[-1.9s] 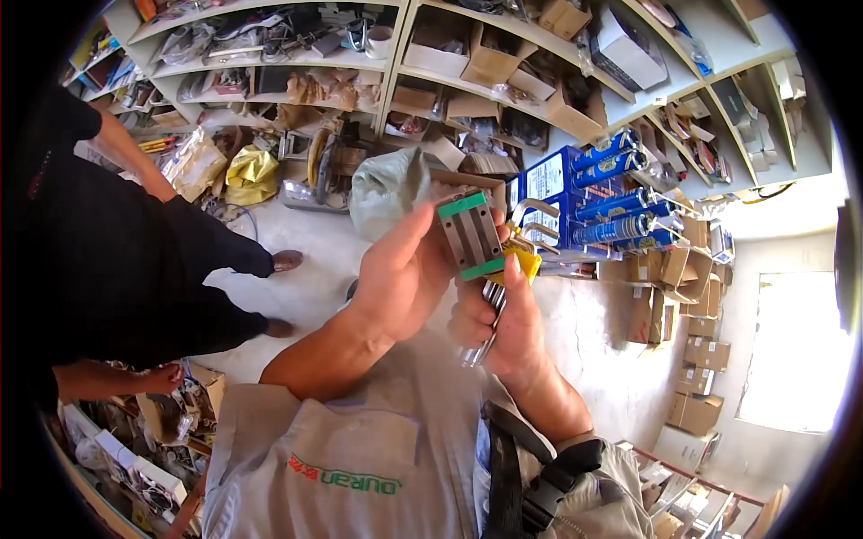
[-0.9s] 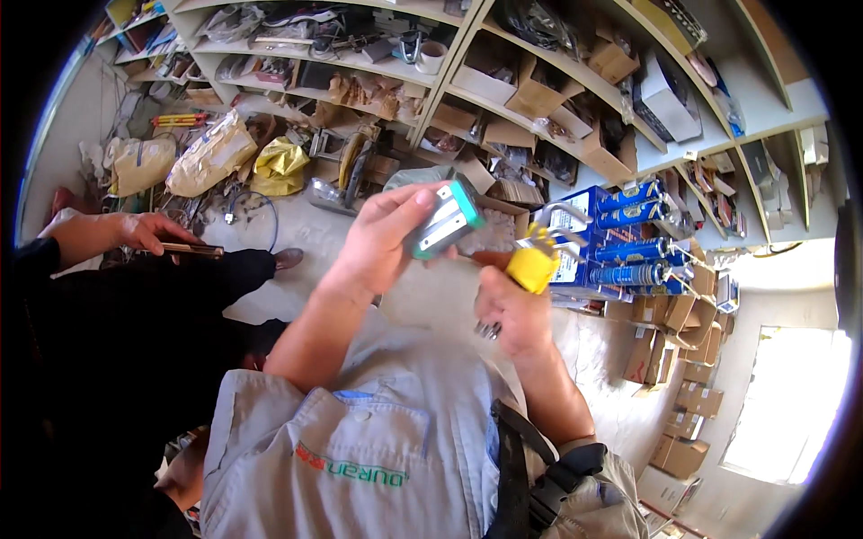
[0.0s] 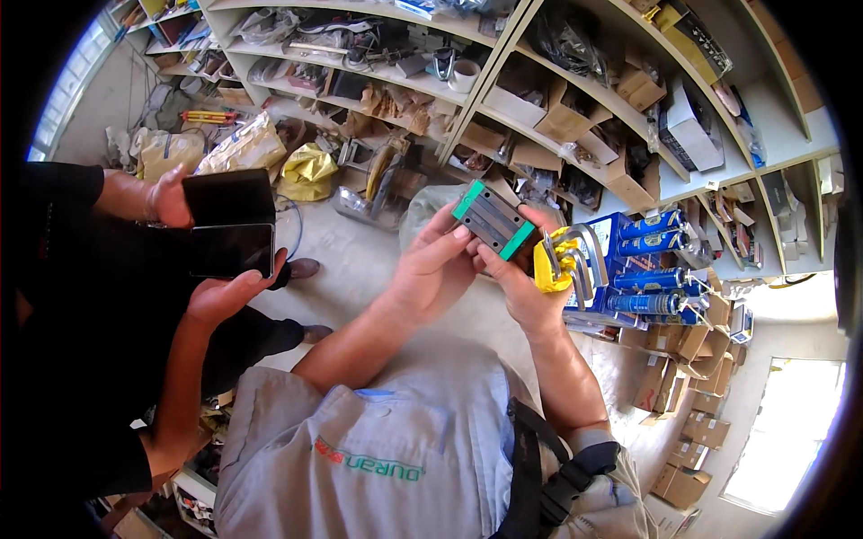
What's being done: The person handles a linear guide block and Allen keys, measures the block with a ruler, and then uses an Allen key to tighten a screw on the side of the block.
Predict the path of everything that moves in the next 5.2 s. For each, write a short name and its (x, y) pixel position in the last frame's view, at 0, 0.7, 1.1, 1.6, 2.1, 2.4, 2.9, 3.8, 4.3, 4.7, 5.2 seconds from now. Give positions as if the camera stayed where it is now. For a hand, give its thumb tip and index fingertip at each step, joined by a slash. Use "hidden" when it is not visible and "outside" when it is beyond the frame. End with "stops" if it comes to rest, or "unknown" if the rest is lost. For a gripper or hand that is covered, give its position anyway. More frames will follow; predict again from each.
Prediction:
steel linear guide block with green ends: (494, 220) (491, 229) (504, 247) (511, 245) (506, 249) (522, 258) (549, 299) (523, 257) (502, 210) (499, 191) (508, 194)
Allen key set in yellow holder: (556, 264) (551, 266) (552, 292) (560, 298) (550, 303) (567, 313) (589, 342) (576, 303) (575, 297) (552, 304) (549, 306)
left hand: (463, 232)/(477, 192) (463, 238)/(475, 199) (475, 235)/(484, 219) (529, 280)/(501, 215) (467, 222)/(497, 214) (474, 228)/(520, 231) (565, 335)/(542, 271) (511, 278)/(512, 225) (487, 225)/(494, 174) (484, 206)/(490, 158) (490, 209)/(498, 161)
right hand: (483, 252)/(521, 207) (486, 260)/(517, 216) (483, 272)/(526, 236) (497, 277)/(536, 241) (487, 278)/(530, 243) (506, 284)/(552, 253) (526, 326)/(568, 289) (511, 292)/(548, 248) (511, 288)/(544, 247) (499, 304)/(517, 270) (498, 303)/(512, 272)

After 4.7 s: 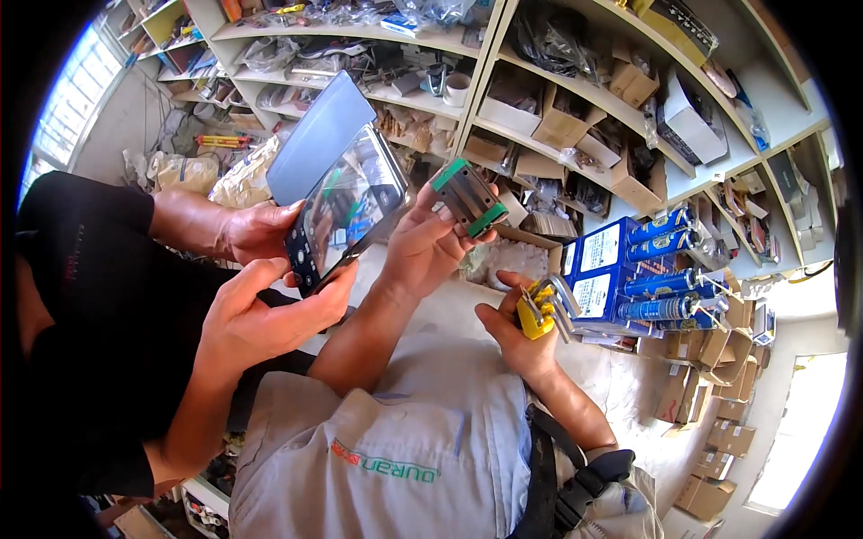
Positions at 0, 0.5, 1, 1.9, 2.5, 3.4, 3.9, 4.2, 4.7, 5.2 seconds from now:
steel linear guide block with green ends: (468, 197) (477, 198) (484, 205) (492, 217) (486, 216) (481, 211) (484, 203) (490, 208) (482, 200) (554, 226)
Allen key set in yellow holder: (538, 313) (535, 314) (535, 315) (537, 317) (536, 317) (534, 320) (552, 328) (552, 327) (548, 328) (574, 334)
left hand: (451, 213)/(459, 164) (457, 215)/(466, 167) (454, 213)/(468, 171) (423, 196)/(474, 175) (413, 214)/(472, 175) (458, 216)/(469, 167) (466, 217)/(475, 165) (466, 216)/(479, 165) (463, 215)/(472, 164) (546, 238)/(557, 196)
right hand: (482, 314)/(499, 278) (480, 313)/(495, 280) (479, 313)/(494, 281) (481, 315)/(496, 284) (482, 315)/(498, 282) (486, 318)/(502, 285) (503, 324)/(521, 292) (503, 326)/(519, 292) (500, 325)/(517, 293) (559, 331)/(576, 306)

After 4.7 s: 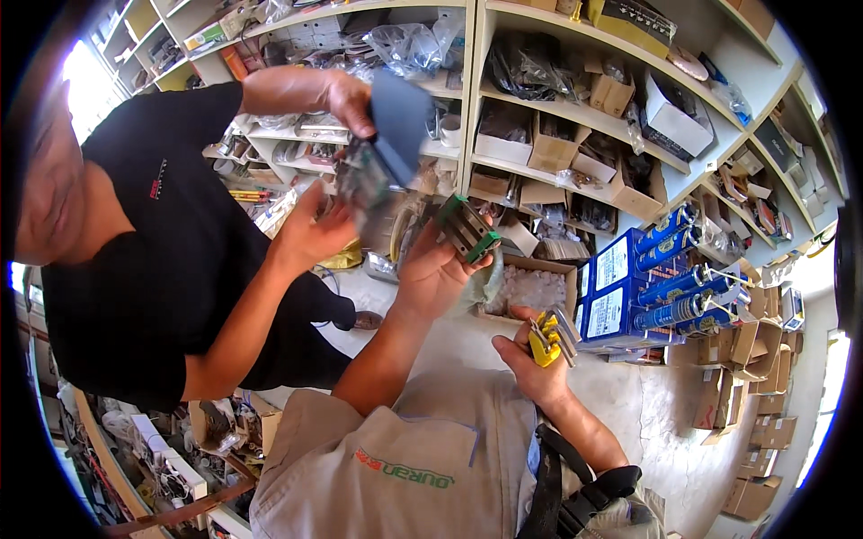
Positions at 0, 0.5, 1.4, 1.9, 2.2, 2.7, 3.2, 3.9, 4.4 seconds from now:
steel linear guide block with green ends: (468, 228) (541, 244) (758, 410) (777, 469) hidden hidden hidden hidden hidden
Allen key set in yellow holder: (546, 341) (573, 345) (725, 489) (708, 527) (733, 518) hidden hidden hidden (783, 461)
left hand: (451, 243)/(456, 197) (532, 256)/(541, 216) (756, 412)/(763, 404) (779, 464)/(779, 466) unknown
right hand: (499, 342)/(513, 310) (556, 343)/(573, 318) (730, 467)/(737, 468) (715, 511)/(712, 517) (740, 506)/(736, 511) unknown

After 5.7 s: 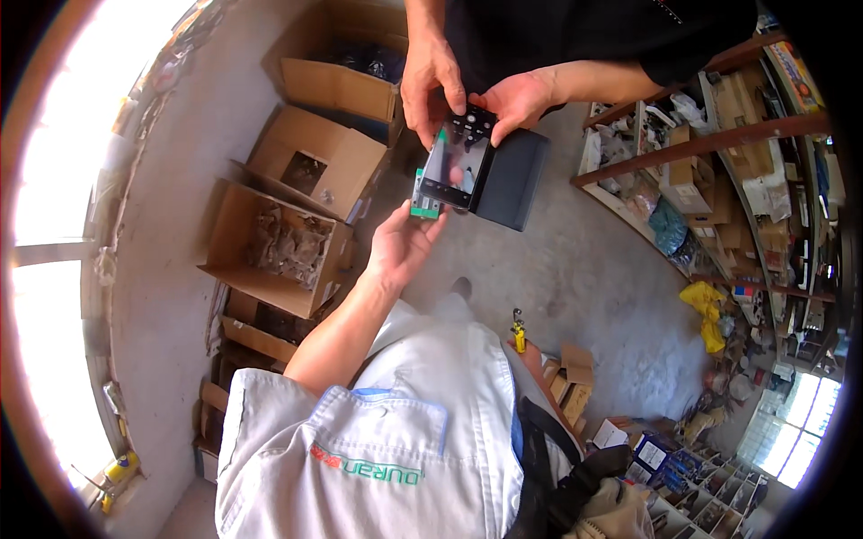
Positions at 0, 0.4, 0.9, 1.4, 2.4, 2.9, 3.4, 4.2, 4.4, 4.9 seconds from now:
steel linear guide block with green ends: (429, 194) (420, 201) (421, 203) (421, 195) (420, 193) (421, 194) (422, 195) (423, 197) (425, 197) (442, 275)
Allen key set in yellow holder: (519, 337) (519, 335) (518, 335) (515, 334) (516, 332) (514, 333) (515, 334) (513, 332) (512, 332) (532, 292)
left hand: (407, 199)/(428, 193) (402, 199)/(425, 192) (403, 200)/(421, 192) (402, 199)/(423, 191) (402, 198)/(420, 194) (403, 200)/(422, 196) (403, 201)/(424, 193) (401, 200)/(424, 192) (402, 203)/(426, 195) (415, 244)/(436, 264)
right hand: (505, 344)/(512, 343) (507, 339)/(514, 343) (505, 341)/(512, 342) (503, 339)/(510, 342) (502, 338)/(510, 341) (502, 339)/(509, 340) (502, 339)/(509, 341) (501, 339)/(508, 339) (501, 341)/(507, 342) (503, 293)/(504, 288)

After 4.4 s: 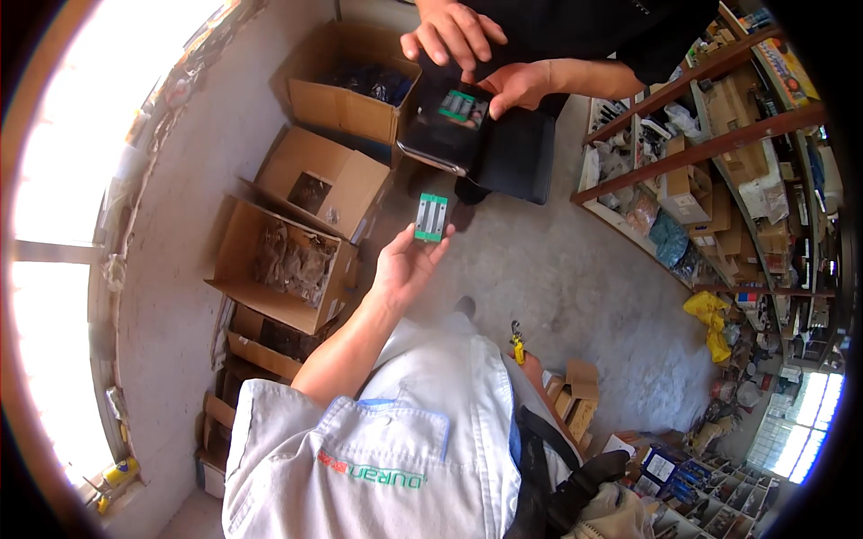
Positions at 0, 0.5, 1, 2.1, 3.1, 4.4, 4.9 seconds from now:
steel linear guide block with green ends: (431, 217) (450, 290) (449, 295) (626, 282) (676, 213) (668, 206) (657, 217)
Allen key set in yellow holder: (518, 348) (537, 305) (522, 294) (659, 291) (686, 219) (683, 188) (676, 199)
left hand: (409, 224)/(433, 215) (424, 261)/(443, 280) (422, 249)/(446, 282) (610, 280)/(619, 282) (674, 215)/(676, 214) (671, 217)/(669, 210) (659, 235)/(654, 223)
right hand: (507, 357)/(513, 358) (508, 308)/(509, 303) (485, 306)/(484, 294) (643, 289)/(634, 300) (684, 221)/(669, 233) (674, 202)/(661, 199) (666, 214)/(651, 210)

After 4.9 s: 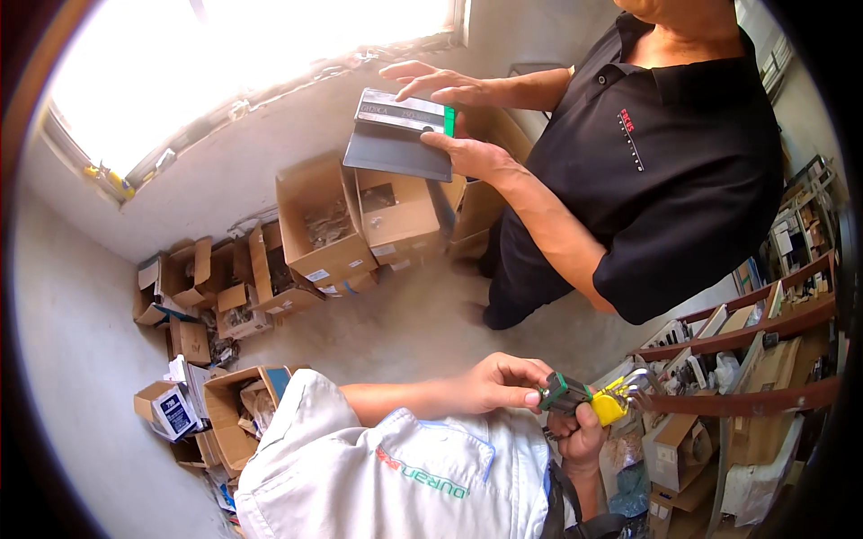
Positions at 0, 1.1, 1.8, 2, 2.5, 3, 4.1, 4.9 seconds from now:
steel linear guide block with green ends: (565, 395) (557, 383) (566, 388) (570, 389) (592, 397) (633, 424) (639, 423) (618, 396)
Allen key set in yellow holder: (611, 403) (603, 416) (610, 421) (612, 422) (631, 429) (664, 441) (672, 435) (661, 421)
left hand: (535, 398)/(551, 392) (537, 385)/(553, 374) (547, 392)/(565, 379) (551, 392)/(570, 379) (575, 400)/(590, 387) (623, 430)/(630, 415) (626, 420)/(634, 412) (609, 409)/(625, 380)
right hand: (584, 407)/(575, 394) (582, 407)/(574, 399) (588, 413)/(585, 404) (591, 412)/(588, 402) (611, 420)/(610, 407) (649, 438)/(645, 427) (658, 434)/(653, 427) (652, 416)/(651, 407)

